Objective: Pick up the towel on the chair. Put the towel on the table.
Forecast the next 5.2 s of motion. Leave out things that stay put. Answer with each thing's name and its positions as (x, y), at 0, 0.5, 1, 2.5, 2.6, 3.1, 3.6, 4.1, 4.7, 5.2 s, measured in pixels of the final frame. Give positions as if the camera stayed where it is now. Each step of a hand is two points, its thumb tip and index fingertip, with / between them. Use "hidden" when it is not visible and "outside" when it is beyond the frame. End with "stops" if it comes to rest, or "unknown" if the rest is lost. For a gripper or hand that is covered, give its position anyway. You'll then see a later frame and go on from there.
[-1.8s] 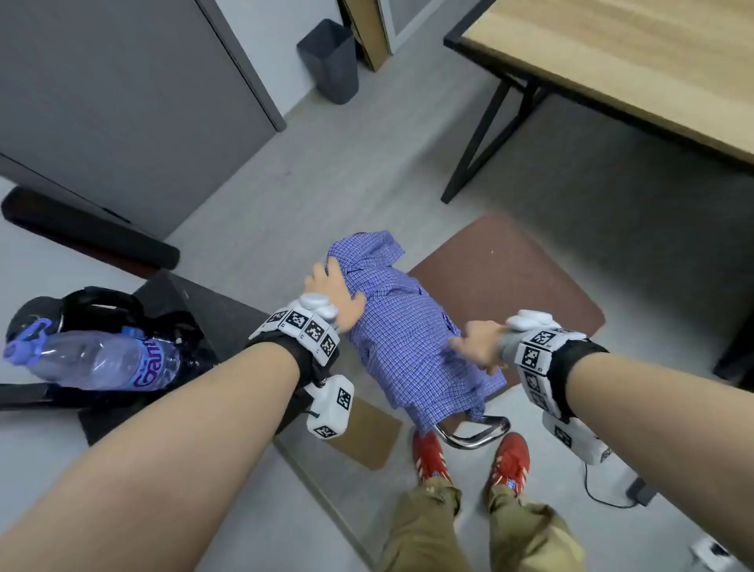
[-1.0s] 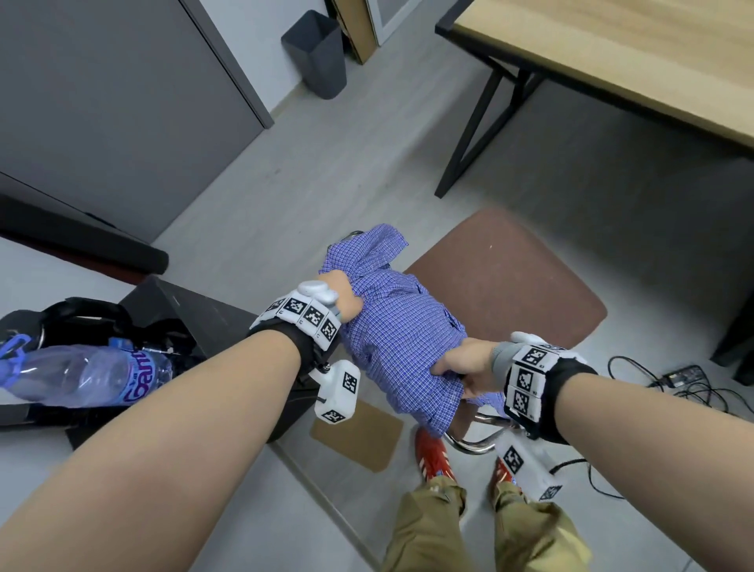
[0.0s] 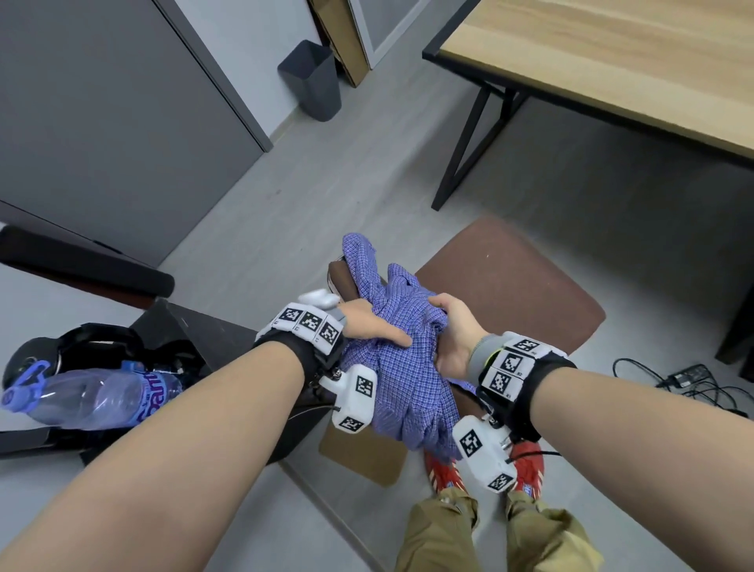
blue checked cloth (towel): (406, 354) (420, 337) (433, 314) (614, 185) (644, 160) (738, 143) (705, 73) outside outside outside
left hand: (411, 341)/(389, 333) (415, 319)/(403, 301) (439, 254)/(421, 229) outside/(508, 29) outside outside/(737, 57) (713, 19)/(695, 20) outside outside outside
right hand: (422, 303)/(399, 321) (426, 312)/(419, 298) (449, 208)/(432, 210) (614, 124)/(600, 93) (645, 100)/(621, 82) outside/(716, 36) (694, 96)/(691, 32) (700, 26)/outside outside (743, 11)/outside

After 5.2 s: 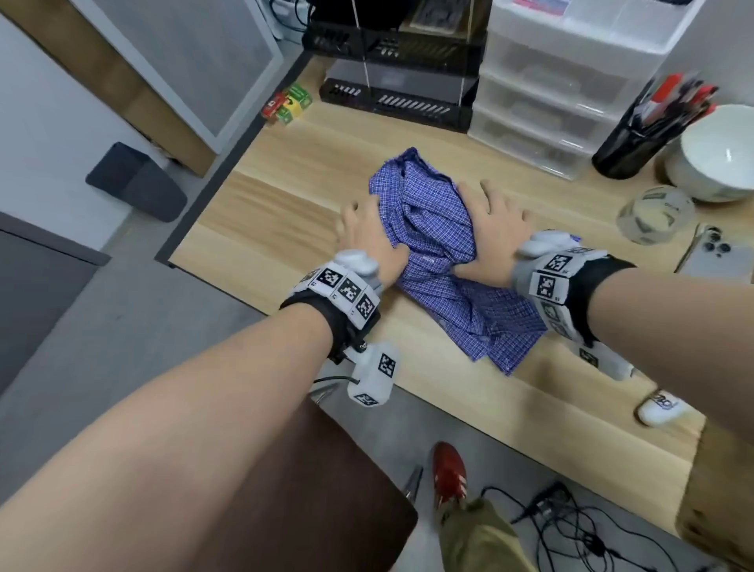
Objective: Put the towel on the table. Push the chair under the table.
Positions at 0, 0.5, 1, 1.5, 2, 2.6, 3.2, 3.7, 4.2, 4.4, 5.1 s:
blue checked cloth (towel): (442, 254) (434, 274) (416, 274) (439, 284) stops
brown chair with chrome frame: (312, 507) (312, 507) (312, 507) (312, 507) (312, 507) (312, 507) outside outside outside outside (320, 467)
left hand: (403, 246)/(373, 205) (409, 268)/(409, 237) (325, 296)/(316, 274) outside outside outside outside outside outside outside (232, 412)/(248, 422)
right hand: (450, 274)/(462, 191) (436, 293)/(437, 225) (403, 279)/(420, 229) outside outside outside outside outside outside outside (429, 559)/(410, 532)

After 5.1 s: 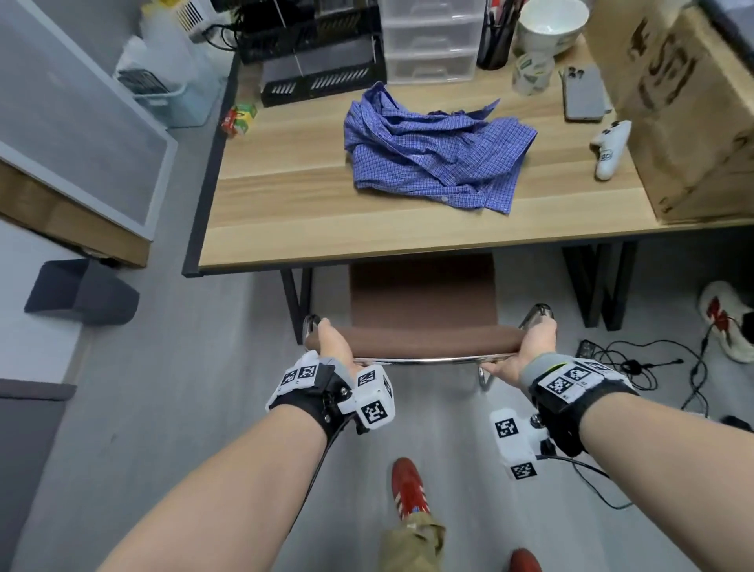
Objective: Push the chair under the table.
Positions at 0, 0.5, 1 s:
brown chair with chrome frame: (424, 316) (429, 290) (428, 294)
left hand: (335, 311)/(344, 335) (347, 253)/(348, 285) (350, 257)/(339, 285)
right hand: (537, 304)/(511, 329) (535, 242)/(511, 264) (529, 247)/(508, 264)

